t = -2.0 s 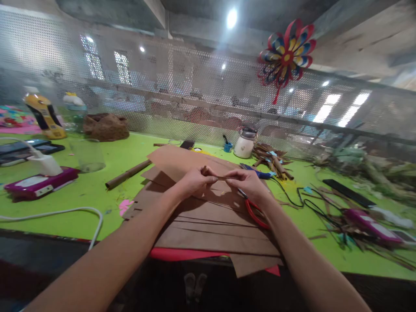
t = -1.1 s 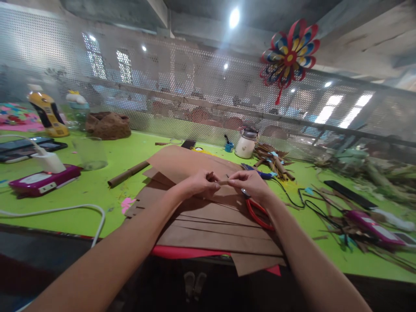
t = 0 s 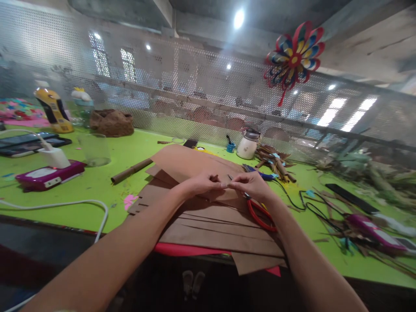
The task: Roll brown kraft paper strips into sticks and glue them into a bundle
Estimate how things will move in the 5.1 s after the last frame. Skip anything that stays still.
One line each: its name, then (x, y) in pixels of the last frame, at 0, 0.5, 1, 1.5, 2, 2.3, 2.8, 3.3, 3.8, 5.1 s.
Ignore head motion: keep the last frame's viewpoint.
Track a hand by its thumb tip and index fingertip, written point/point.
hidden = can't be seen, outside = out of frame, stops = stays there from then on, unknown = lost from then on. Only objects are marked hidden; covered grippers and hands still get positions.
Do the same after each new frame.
left hand: (227, 187)/(221, 189) (227, 190)/(220, 190) (226, 186)/(221, 188) (226, 186)/(226, 188) (220, 184)/(223, 186) (224, 183)/(213, 187) unknown
right hand: (231, 185)/(231, 190) (233, 186)/(233, 190) (232, 186)/(229, 184) (230, 184)/(226, 182) (229, 185)/(224, 184) (228, 184)/(224, 181) (230, 186)/(224, 177) (230, 184)/(229, 182) (231, 182)/(229, 183) (231, 182)/(229, 187)

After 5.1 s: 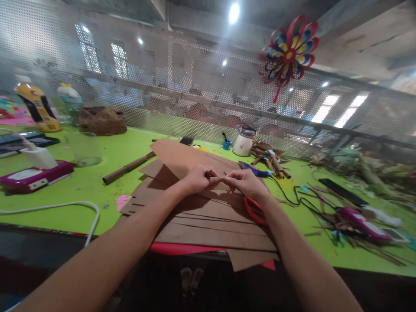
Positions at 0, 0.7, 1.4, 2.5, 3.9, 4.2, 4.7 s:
right hand: (226, 180)/(225, 185) (233, 178)/(232, 182) (229, 178)/(227, 176) (227, 180)/(226, 187) (227, 178)/(224, 182) (227, 178)/(225, 182) (228, 177)/(223, 176)

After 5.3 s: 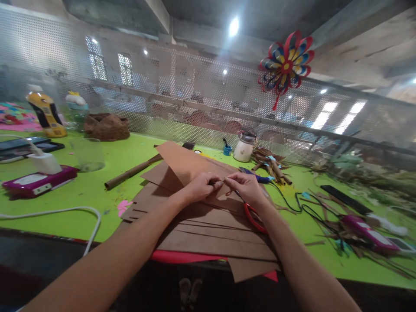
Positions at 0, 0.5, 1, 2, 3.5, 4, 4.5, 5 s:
right hand: (227, 181)/(225, 184) (223, 185)/(222, 187) (225, 183)/(225, 188) (223, 186)/(221, 183) (225, 182)/(223, 186) (257, 161)/(254, 174) (226, 180)/(226, 181) (232, 176)/(232, 179)

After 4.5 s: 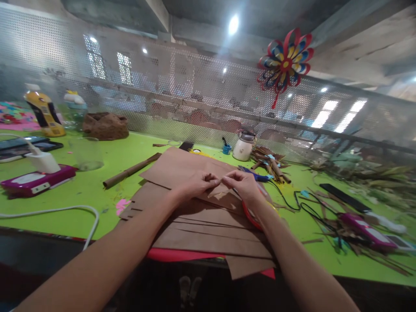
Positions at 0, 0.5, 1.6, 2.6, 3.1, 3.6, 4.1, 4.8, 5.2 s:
left hand: (221, 182)/(219, 189) (218, 182)/(214, 187) (213, 168)/(215, 175) (218, 183)/(220, 183) (219, 185)/(211, 190) (218, 186)/(212, 192) (220, 183)/(219, 186) (219, 184)/(220, 187) (219, 185)/(215, 192)
right hand: (224, 179)/(224, 180) (231, 175)/(230, 178) (227, 183)/(225, 186) (226, 184)/(223, 181) (222, 187)/(217, 184) (224, 188)/(219, 181) (224, 183)/(224, 184) (225, 183)/(224, 185) (224, 185)/(223, 188)

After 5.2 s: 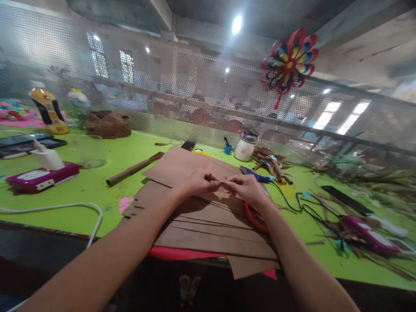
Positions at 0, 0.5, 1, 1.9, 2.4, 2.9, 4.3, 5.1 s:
brown kraft paper strip: (222, 183) (222, 185) (221, 185) (222, 185) (231, 176) (222, 173) (219, 181) (220, 183)
right hand: (226, 184)/(225, 188) (228, 186)/(226, 190) (228, 185)/(229, 190) (232, 182)/(233, 186) (233, 184)/(225, 177) (229, 182)/(228, 188) (226, 185)/(220, 182) (225, 188)/(221, 183)

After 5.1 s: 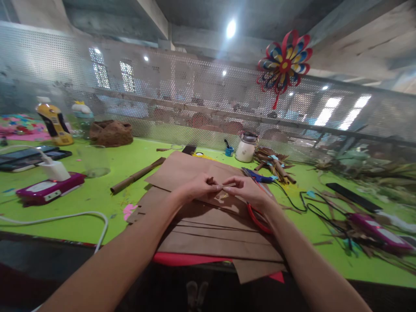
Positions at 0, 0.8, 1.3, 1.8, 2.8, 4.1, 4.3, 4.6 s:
brown kraft paper strip: (222, 186) (223, 187) (222, 186) (222, 184) (223, 186) (226, 182) (227, 180) (228, 178)
right hand: (227, 190)/(224, 186) (229, 187)/(230, 187) (229, 187)/(230, 188) (230, 186)/(228, 185) (231, 183)/(229, 187) (235, 179)/(240, 186) (238, 174)/(236, 179) (241, 186)/(230, 172)

